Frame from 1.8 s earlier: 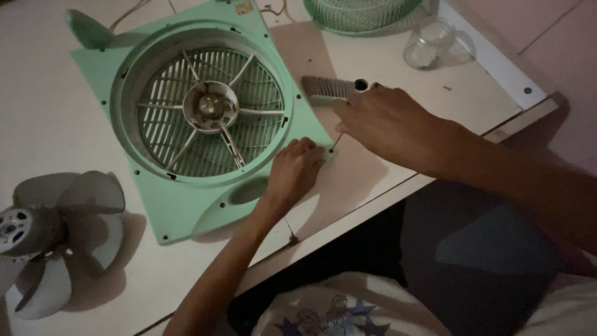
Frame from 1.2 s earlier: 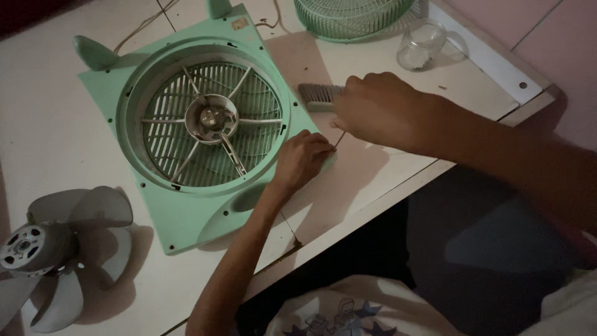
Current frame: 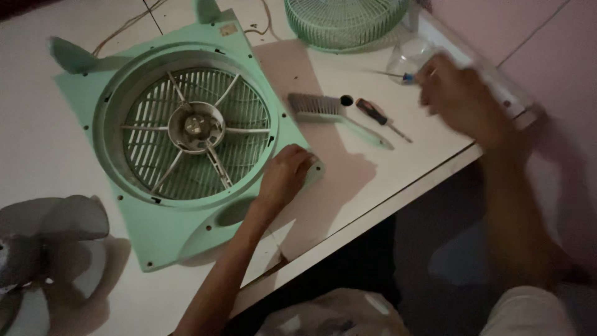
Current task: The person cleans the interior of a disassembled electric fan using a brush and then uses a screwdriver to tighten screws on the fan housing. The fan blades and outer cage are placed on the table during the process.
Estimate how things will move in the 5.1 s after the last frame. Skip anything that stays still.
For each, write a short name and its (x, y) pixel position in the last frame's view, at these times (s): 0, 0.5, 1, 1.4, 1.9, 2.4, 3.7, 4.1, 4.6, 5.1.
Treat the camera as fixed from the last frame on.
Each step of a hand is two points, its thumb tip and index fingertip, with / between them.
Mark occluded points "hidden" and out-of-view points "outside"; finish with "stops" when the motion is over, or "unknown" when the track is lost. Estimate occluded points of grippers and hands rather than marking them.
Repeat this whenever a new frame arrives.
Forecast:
thin screwdriver with blue handle: (399, 76) (376, 90) (365, 100) stops
screwdriver with black and orange handle: (381, 119) (381, 119) (368, 104) (371, 100) (353, 116) (339, 129) (336, 164) (320, 163) (308, 183) (313, 180)
left hand: (310, 162)/(311, 160) (371, 134)/(363, 122) (366, 111)/(361, 117) (371, 113)/(361, 114) (290, 172)/(281, 162) (302, 211)/(303, 201) (303, 206)/(306, 196) (293, 204)/(295, 185) stops
right hand: (421, 79)/(425, 82) (386, 99)/(391, 81) (376, 107)/(369, 98) (374, 114)/(365, 96) (349, 125)/(353, 99) (340, 138)/(344, 112) (335, 177)/(337, 157) (329, 178)/(336, 158) (317, 183)/(318, 164) (319, 181)/(332, 163)

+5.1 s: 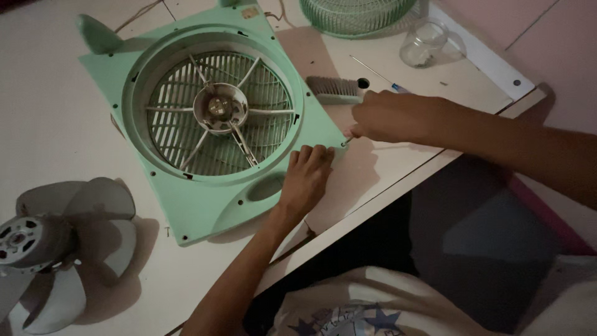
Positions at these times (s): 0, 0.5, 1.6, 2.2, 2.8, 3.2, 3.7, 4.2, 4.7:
right hand: (354, 143)/(365, 125) (343, 134)/(343, 133) (359, 135)/(343, 127) (376, 138)/(352, 124) (378, 145)/(359, 127) (375, 150)/(355, 131) (353, 149)/(354, 124) (359, 140)/(360, 127) (360, 125)/(334, 116)

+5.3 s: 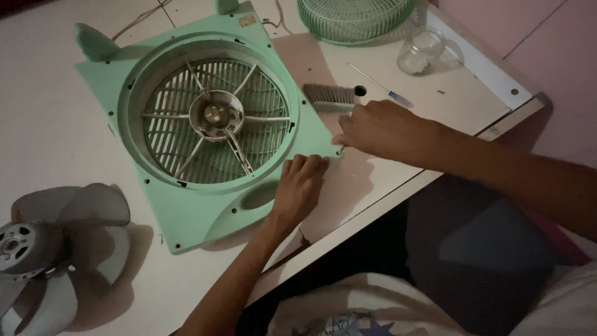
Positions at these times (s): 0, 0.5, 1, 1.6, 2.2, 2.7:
right hand: (347, 148)/(355, 132) (342, 150)/(335, 134) (333, 156)/(335, 133) (348, 142)/(346, 129) (341, 160)/(316, 125) (344, 151)/(349, 133)

